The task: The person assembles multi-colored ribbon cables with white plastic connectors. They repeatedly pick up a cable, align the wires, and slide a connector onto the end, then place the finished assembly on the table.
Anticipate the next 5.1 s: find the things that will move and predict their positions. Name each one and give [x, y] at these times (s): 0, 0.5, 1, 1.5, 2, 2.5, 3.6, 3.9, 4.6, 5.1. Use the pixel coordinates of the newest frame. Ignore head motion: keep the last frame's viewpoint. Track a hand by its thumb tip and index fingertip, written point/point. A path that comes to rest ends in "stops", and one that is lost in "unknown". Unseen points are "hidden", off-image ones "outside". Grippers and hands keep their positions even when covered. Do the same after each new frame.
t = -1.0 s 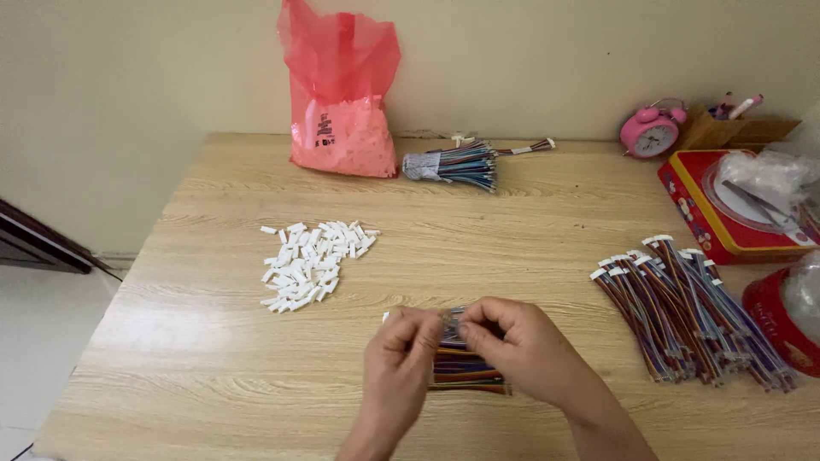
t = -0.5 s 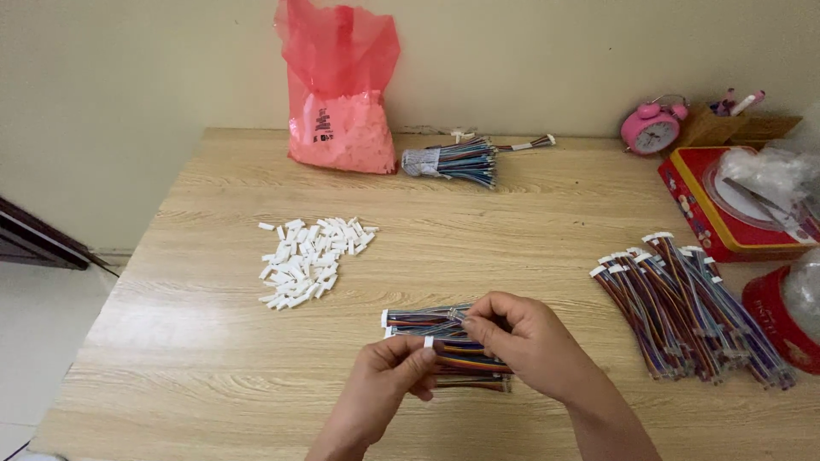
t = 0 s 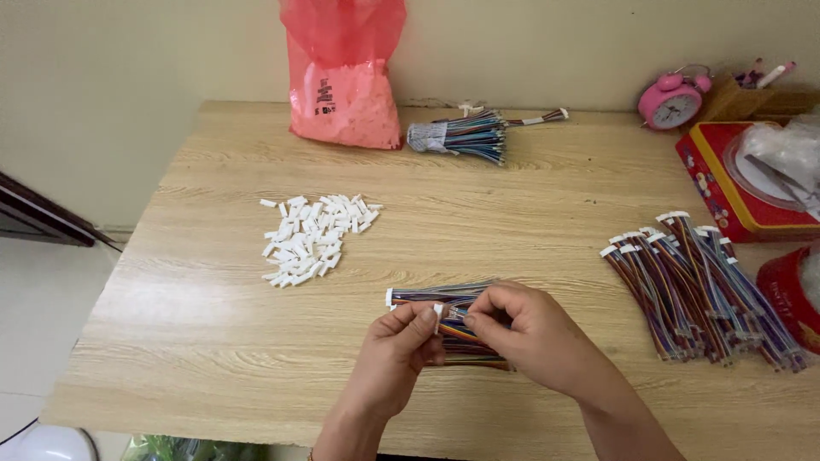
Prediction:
multi-colored ribbon cable: [502, 321] [498, 328] [498, 326] [498, 323] [501, 322] [503, 323] [511, 330] [518, 331] stops

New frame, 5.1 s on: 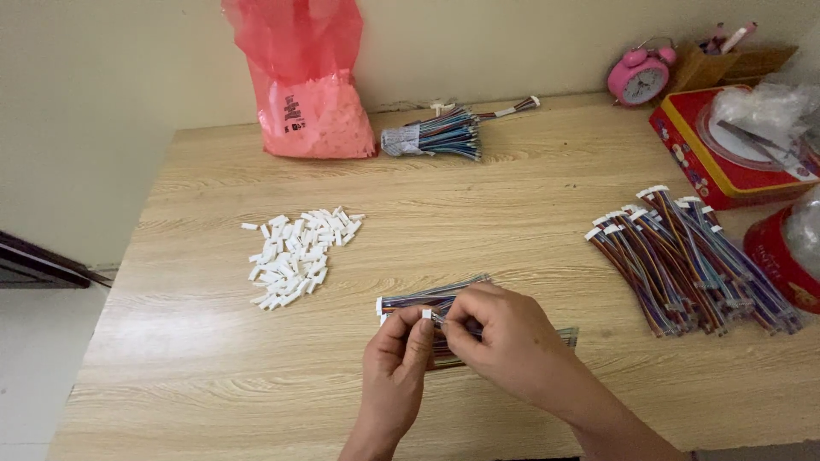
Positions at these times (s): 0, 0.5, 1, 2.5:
multi-colored ribbon cable: [504, 328] [496, 326] [500, 328] [488, 322]
right hand: [447, 326]/[461, 323] [446, 325]/[454, 328] [444, 327]/[455, 328] [426, 331]/[438, 329]

